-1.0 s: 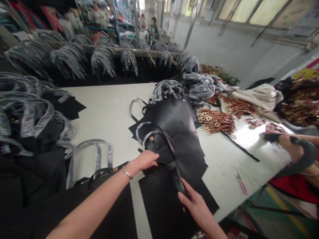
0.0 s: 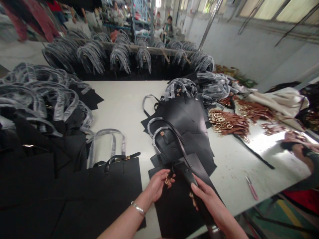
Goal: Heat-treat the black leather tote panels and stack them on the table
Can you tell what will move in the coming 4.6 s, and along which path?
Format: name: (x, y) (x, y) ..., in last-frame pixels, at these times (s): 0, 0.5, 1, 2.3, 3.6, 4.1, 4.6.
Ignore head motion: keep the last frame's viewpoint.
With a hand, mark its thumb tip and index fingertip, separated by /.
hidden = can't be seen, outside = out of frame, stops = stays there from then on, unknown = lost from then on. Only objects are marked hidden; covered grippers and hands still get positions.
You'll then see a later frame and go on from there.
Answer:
black handheld heat tool with hose: (186, 189) (191, 192) (188, 190) (221, 195) (189, 187) (182, 186) (181, 184)
black leather tote panel with handle: (182, 198) (182, 200) (184, 200) (179, 191) (168, 193) (170, 196) (170, 196)
left hand: (170, 175)/(171, 172) (175, 182)/(174, 176) (177, 184)/(178, 178) (166, 162)/(165, 150) (174, 191)/(179, 186) (182, 204)/(186, 206) (183, 204)/(187, 204)

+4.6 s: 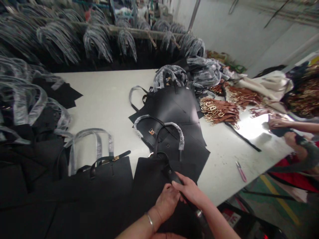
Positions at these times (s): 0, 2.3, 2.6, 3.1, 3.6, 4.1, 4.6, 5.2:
black handheld heat tool with hose: (174, 179) hidden (186, 191) (168, 176) (162, 181) (155, 185) (151, 178) (173, 171)
black leather tote panel with handle: (163, 193) (103, 208) (83, 211) stops
black leather tote panel with handle: (179, 154) (179, 154) (179, 154) (179, 179) (178, 176) (178, 176) (178, 176) (177, 183)
left hand: (178, 197)/(182, 196) (72, 178)/(66, 176) (152, 177)/(154, 168) (176, 206)/(174, 188) (176, 206)/(174, 193) (174, 203)/(173, 198) (174, 206)/(174, 194) (176, 197)/(176, 182)

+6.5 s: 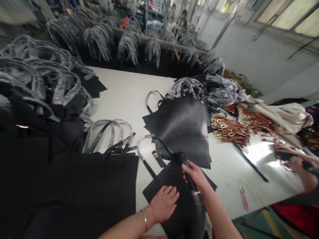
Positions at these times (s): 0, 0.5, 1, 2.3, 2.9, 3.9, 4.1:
black handheld heat tool with hose: (186, 167) (192, 165) (194, 165) (190, 196) (193, 198) (195, 206) (191, 211)
black leather tote panel with handle: (178, 196) (178, 196) (178, 196) (180, 202) (192, 207) (198, 208) (197, 207)
left hand: (178, 207)/(180, 194) (178, 209)/(180, 196) (177, 209)/(180, 196) (157, 160)/(155, 163) (169, 183)/(166, 179) (179, 199)/(177, 193) (178, 201)/(180, 192)
right hand: (183, 165)/(183, 162) (187, 164)/(187, 162) (187, 159)/(189, 160) (187, 203)/(193, 191) (191, 204)/(191, 190) (195, 218)/(192, 201) (192, 225)/(187, 205)

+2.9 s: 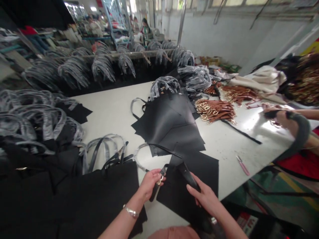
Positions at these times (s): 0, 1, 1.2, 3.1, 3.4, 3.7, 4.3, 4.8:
black handheld heat tool with hose: (190, 180) (191, 186) (189, 191) hidden (208, 182) (200, 177) (192, 163) (192, 178)
left hand: (164, 174)/(163, 172) (177, 185)/(175, 181) (177, 187)/(178, 178) (160, 164)/(165, 164) (176, 178)/(182, 179) (178, 177)/(179, 160) (180, 176)/(179, 161) (169, 166)/(173, 163)
right hand: (188, 185)/(189, 174) (191, 195)/(191, 183) (189, 201)/(187, 188) unknown

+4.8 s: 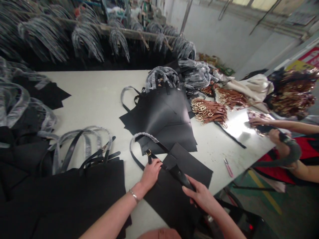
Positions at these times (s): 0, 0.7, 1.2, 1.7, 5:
black handheld heat tool with hose: (183, 181) (178, 189) (171, 199) (184, 188) (203, 179)
black leather tote panel with handle: (159, 110) (159, 110) (159, 110) (159, 110) (156, 155)
left hand: (160, 167)/(165, 163) (160, 169)/(164, 166) (159, 169)/(163, 167) (153, 163)/(155, 152) (153, 183)/(159, 173)
right hand: (184, 185)/(183, 174) (179, 196)/(174, 183) (173, 210)/(170, 190) (183, 198)/(184, 182) (200, 187)/(203, 179)

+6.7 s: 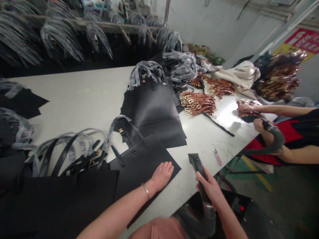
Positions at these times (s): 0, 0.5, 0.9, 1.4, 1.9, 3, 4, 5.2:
black handheld heat tool with hose: (199, 169) (202, 184) (201, 181) (188, 185) (190, 175) (183, 165) (184, 169) (185, 160)
black leather tote panel with handle: (141, 169) (141, 169) (141, 169) (141, 169) (141, 169) (150, 189) (153, 189) (153, 189)
left hand: (170, 172)/(172, 169) (179, 172)/(178, 170) (179, 165)/(180, 166) (164, 169)/(166, 159) (165, 169)/(166, 159) (182, 197)/(183, 184) (168, 150)/(171, 150) (166, 176)/(171, 169)
right hand: (196, 172)/(198, 166) (199, 189)/(202, 183) (198, 186)/(201, 180) (187, 188)/(186, 182) (188, 178)/(189, 174) (180, 163)/(182, 166) (181, 172)/(182, 168) (183, 160)/(184, 162)

